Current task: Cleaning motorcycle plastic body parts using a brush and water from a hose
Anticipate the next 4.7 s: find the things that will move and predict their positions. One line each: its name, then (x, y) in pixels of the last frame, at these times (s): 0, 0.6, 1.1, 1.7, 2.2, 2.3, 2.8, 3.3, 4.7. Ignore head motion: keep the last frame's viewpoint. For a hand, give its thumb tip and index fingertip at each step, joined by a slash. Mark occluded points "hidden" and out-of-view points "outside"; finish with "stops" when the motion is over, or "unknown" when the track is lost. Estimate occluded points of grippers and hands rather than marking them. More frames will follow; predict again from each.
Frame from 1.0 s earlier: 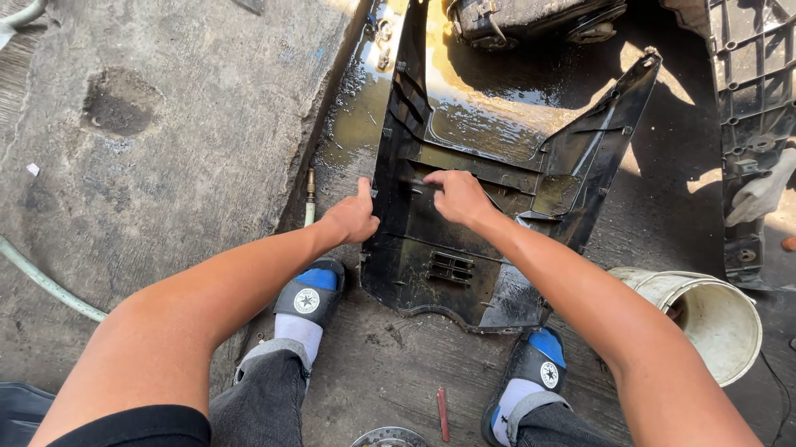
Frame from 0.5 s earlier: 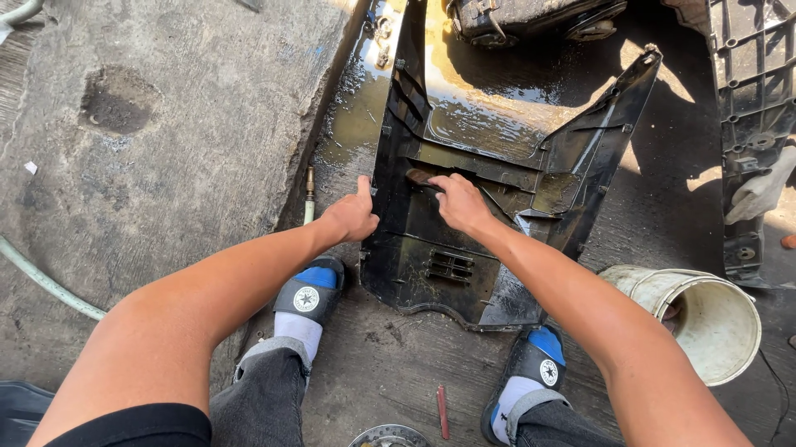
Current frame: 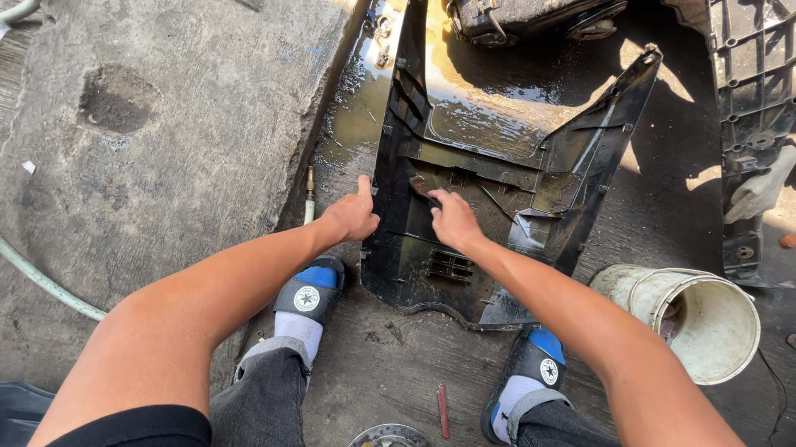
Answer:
small brown paintbrush: (428, 195) (456, 226) stops
left hand: (372, 215)/(366, 185) (374, 215)/(367, 185) (372, 221)/(364, 192) (378, 223)/(366, 189) (376, 221)/(366, 189) (378, 221)/(366, 187) (379, 221)/(368, 189) (380, 221)/(368, 191) (387, 221)/(377, 201)
right hand: (434, 211)/(430, 194) (467, 237)/(467, 226) (413, 204)/(423, 180) (427, 175)/(425, 164) (446, 164)/(440, 161) (440, 173)/(437, 166) (448, 163)/(444, 159) (446, 199)/(440, 189) (431, 275)/(422, 253)

